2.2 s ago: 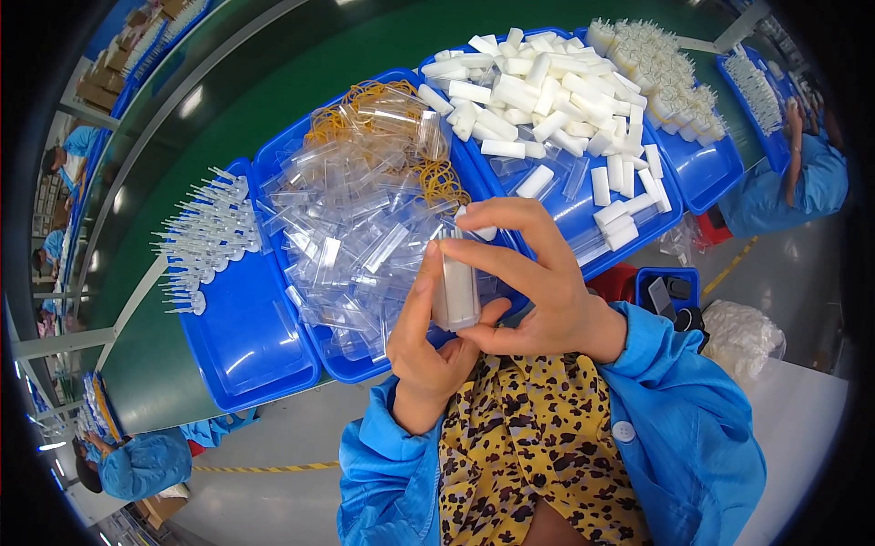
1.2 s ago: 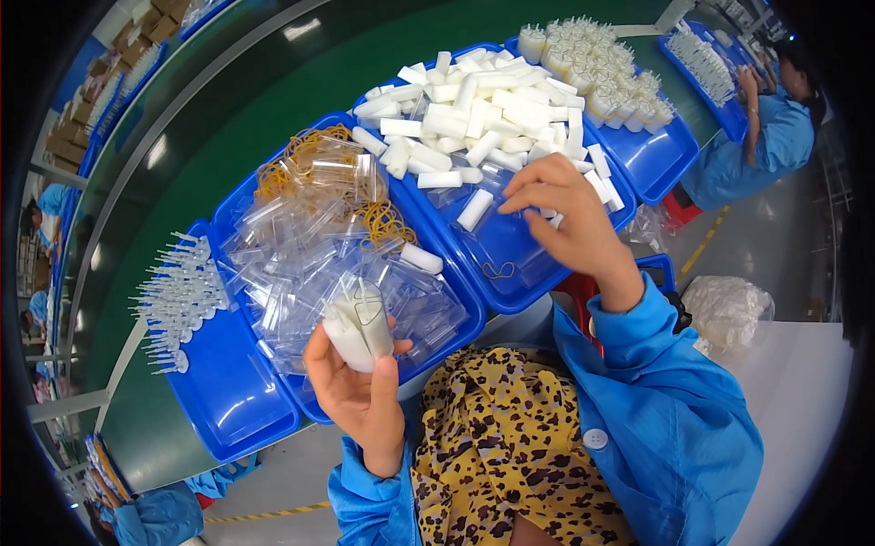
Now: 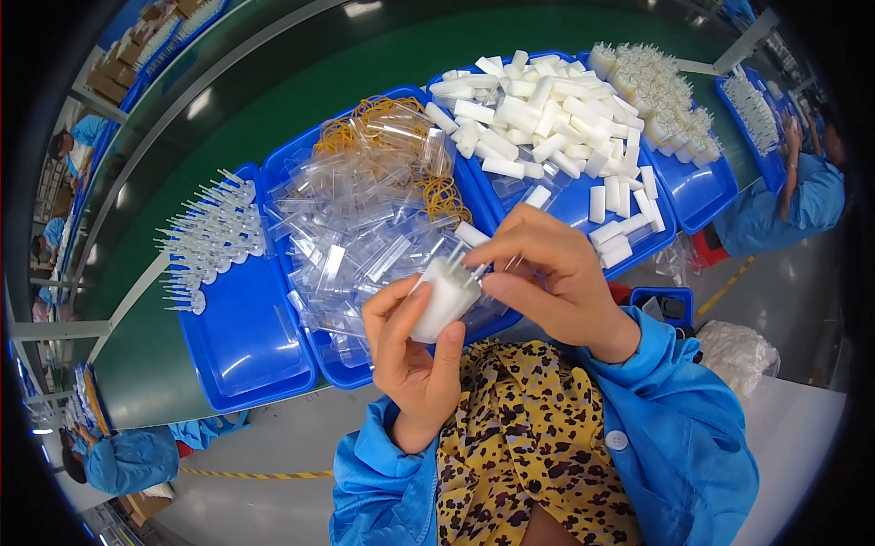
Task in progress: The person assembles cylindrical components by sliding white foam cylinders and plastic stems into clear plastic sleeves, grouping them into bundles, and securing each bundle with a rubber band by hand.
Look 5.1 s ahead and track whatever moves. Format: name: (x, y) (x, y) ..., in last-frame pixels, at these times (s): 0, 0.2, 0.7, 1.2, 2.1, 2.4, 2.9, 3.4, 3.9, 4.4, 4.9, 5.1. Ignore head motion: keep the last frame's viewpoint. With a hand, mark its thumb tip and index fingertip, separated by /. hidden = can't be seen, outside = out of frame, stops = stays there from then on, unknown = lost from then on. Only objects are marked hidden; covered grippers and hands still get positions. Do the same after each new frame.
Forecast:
bundle of white foam pieces with stems: (443, 298) (450, 315) (433, 313) (433, 295) (434, 300) (433, 301) (441, 302) (468, 297) (480, 300) (456, 293) (406, 313) (415, 313)
clear plastic sleeve: (509, 266) (481, 282) (467, 292) (467, 301) (481, 287) (481, 291) (480, 297) (481, 264) (489, 290) (466, 284) (417, 316) (425, 318)
left hand: (457, 322)/(426, 287) (472, 321)/(452, 302) (452, 319)/(436, 292) (450, 317)/(436, 291) (448, 318)/(432, 288) (447, 317)/(431, 289) (453, 323)/(446, 292) (464, 328)/(458, 295) (472, 333)/(467, 309) (473, 328)/(464, 307) (388, 343)/(375, 336) (402, 341)/(381, 335)
right hand: (488, 284)/(478, 269) (478, 288)/(475, 280) (480, 306)/(467, 293) (470, 316)/(453, 298) (492, 293)/(470, 250) (482, 303)/(469, 260) (485, 304)/(472, 258) (475, 334)/(481, 202) (474, 337)/(483, 235) (475, 341)/(474, 246) (546, 228)/(536, 207) (546, 235)/(537, 209)

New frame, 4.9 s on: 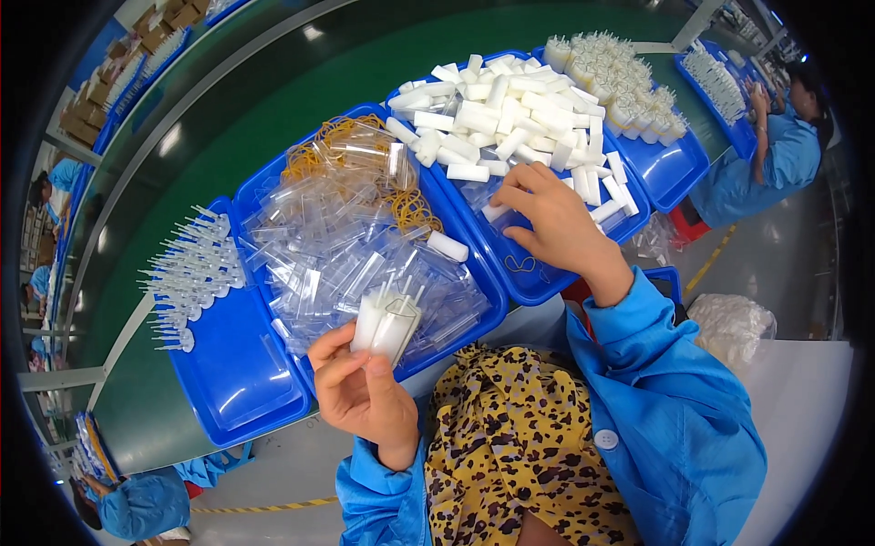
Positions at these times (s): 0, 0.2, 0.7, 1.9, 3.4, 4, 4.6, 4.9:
bundle of white foam pieces with stems: (386, 328) (394, 326) (414, 331) (434, 325) (453, 313) (454, 308) (375, 328) (390, 335)
clear plastic sleeve: (396, 329) (405, 330) (427, 336) hidden hidden hidden hidden hidden
clear plastic sleeve: hidden hidden (543, 230) (521, 285) (480, 271) (460, 307) (365, 330) hidden
left hand: (372, 358)/(358, 354) (385, 355)/(363, 352) (418, 360)/(381, 356) (450, 345)/(416, 337) (465, 336)/(446, 305) (478, 331)/(435, 312) (392, 353)/(336, 322) (389, 362)/(352, 331)
right hand: (517, 226)/(503, 208) (518, 234)/(505, 209) (545, 244)/(546, 215) (492, 310)/(471, 280) (486, 287)/(487, 202) (467, 338)/(459, 269) (515, 219)/(505, 205) (504, 214)/(499, 197)

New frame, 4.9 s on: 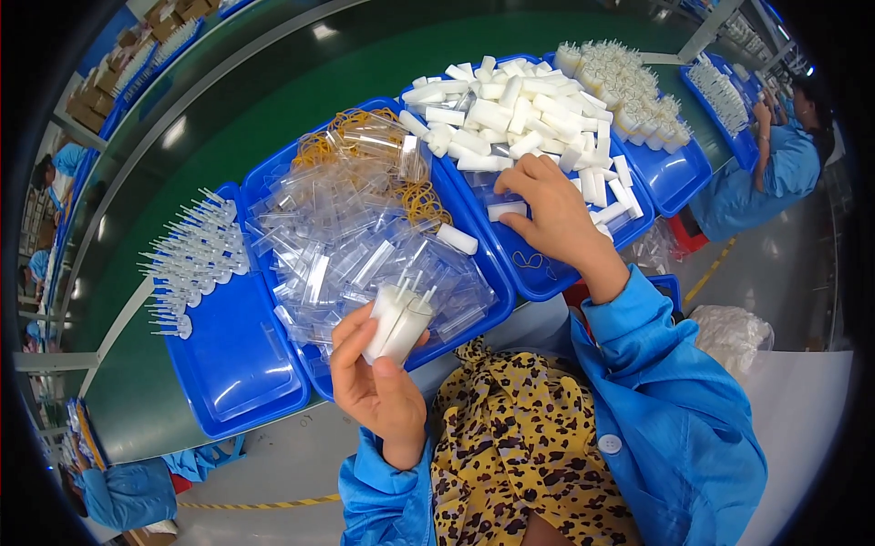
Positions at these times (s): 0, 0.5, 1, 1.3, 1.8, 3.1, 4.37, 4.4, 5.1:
bundle of white foam pieces with stems: (398, 325) (402, 325) (429, 317) (430, 317) (432, 323) (443, 314) (396, 335) (396, 334) (404, 339)
clear plastic sleeve: hidden (542, 214) (504, 293) (488, 305) (503, 293) (485, 284) (392, 336) (392, 335) hidden
yellow rubber band: (526, 259) (526, 259) hidden hidden hidden hidden (532, 255) (532, 255) (545, 262)
left hand: (396, 353)/(359, 320) (421, 348)/(359, 316) (447, 338)/(419, 315) (449, 335)/(432, 317) (452, 347)/(425, 332) (459, 332)/(433, 310) (417, 356)/(354, 340) (418, 357)/(354, 337) (343, 332)/(388, 294)
right hand: (512, 212)/(508, 196) (539, 237)/(550, 213) (498, 295)/(471, 262) (479, 304)/(460, 284) (495, 312)/(479, 274) (480, 309)/(492, 231) (532, 258)/(531, 251) (529, 262)/(529, 256) (556, 189)/(539, 177)

